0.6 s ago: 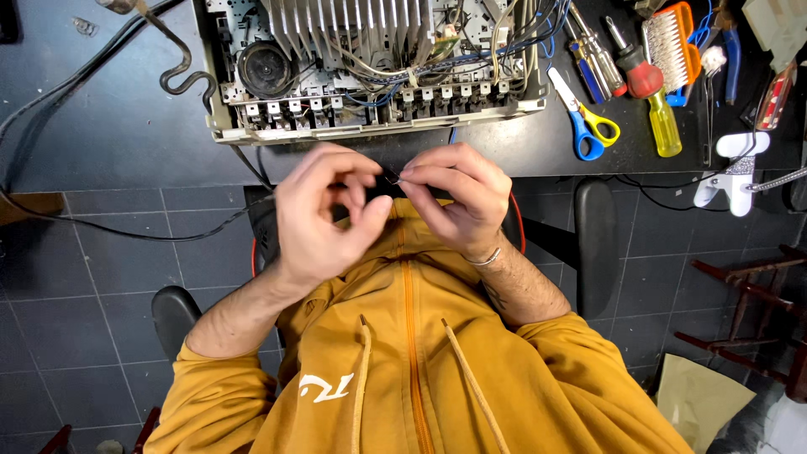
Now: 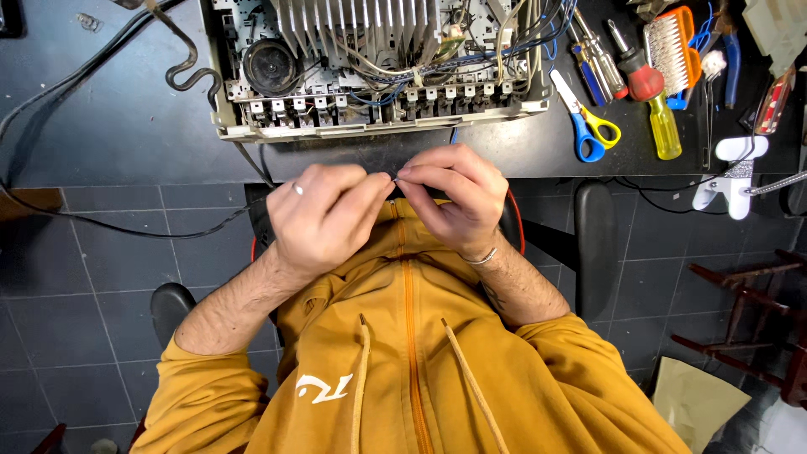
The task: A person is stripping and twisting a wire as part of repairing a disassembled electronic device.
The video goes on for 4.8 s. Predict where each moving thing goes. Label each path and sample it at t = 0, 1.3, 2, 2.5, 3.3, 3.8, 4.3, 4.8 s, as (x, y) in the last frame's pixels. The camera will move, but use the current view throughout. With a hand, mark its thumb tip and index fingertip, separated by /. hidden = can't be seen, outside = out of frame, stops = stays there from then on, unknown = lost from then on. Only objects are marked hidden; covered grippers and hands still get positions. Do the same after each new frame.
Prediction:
left hand: (384, 180)/(385, 177) (375, 190)/(375, 189) (368, 173)/(374, 203) (364, 175)/(368, 196) (357, 175)/(367, 191) (381, 187)/(376, 192) (383, 181)/(380, 189) (386, 191)/(384, 184)
right hand: (403, 171)/(402, 176) (393, 182)/(398, 184) (397, 175)/(396, 188) (383, 202)/(392, 182) (392, 189)/(388, 189) (397, 189)/(397, 188) (396, 192)/(399, 167) (400, 187)/(409, 159)

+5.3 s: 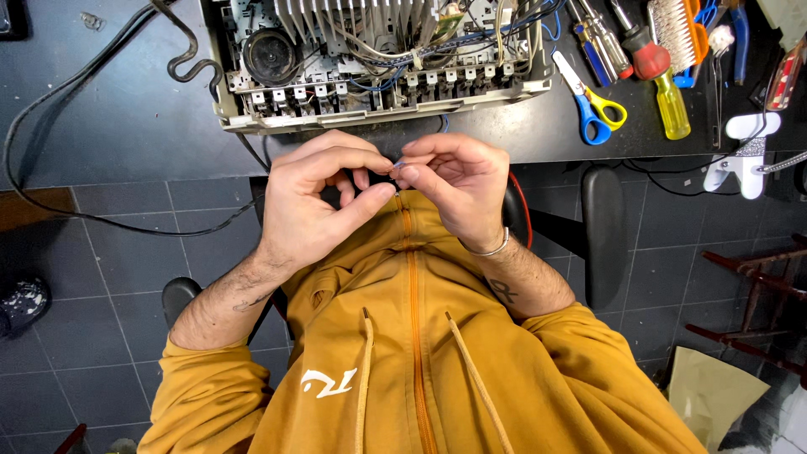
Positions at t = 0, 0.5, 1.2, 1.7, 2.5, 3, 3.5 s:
thin blue wire: (397, 165) (395, 166) (418, 152) (421, 150) (418, 148) (403, 148) (400, 148)
left hand: (389, 183)/(387, 163) (390, 171)/(388, 169) (413, 160)/(410, 160) (419, 155)/(413, 155) (410, 150)/(410, 152) (397, 147)/(397, 147) (391, 149)/(392, 152)
right hand: (403, 168)/(409, 145) (400, 166)/(402, 157) (423, 149)/(430, 148) (429, 148)/(438, 148) (422, 147)/(431, 145) (405, 153)/(416, 149) (400, 151)/(409, 150)

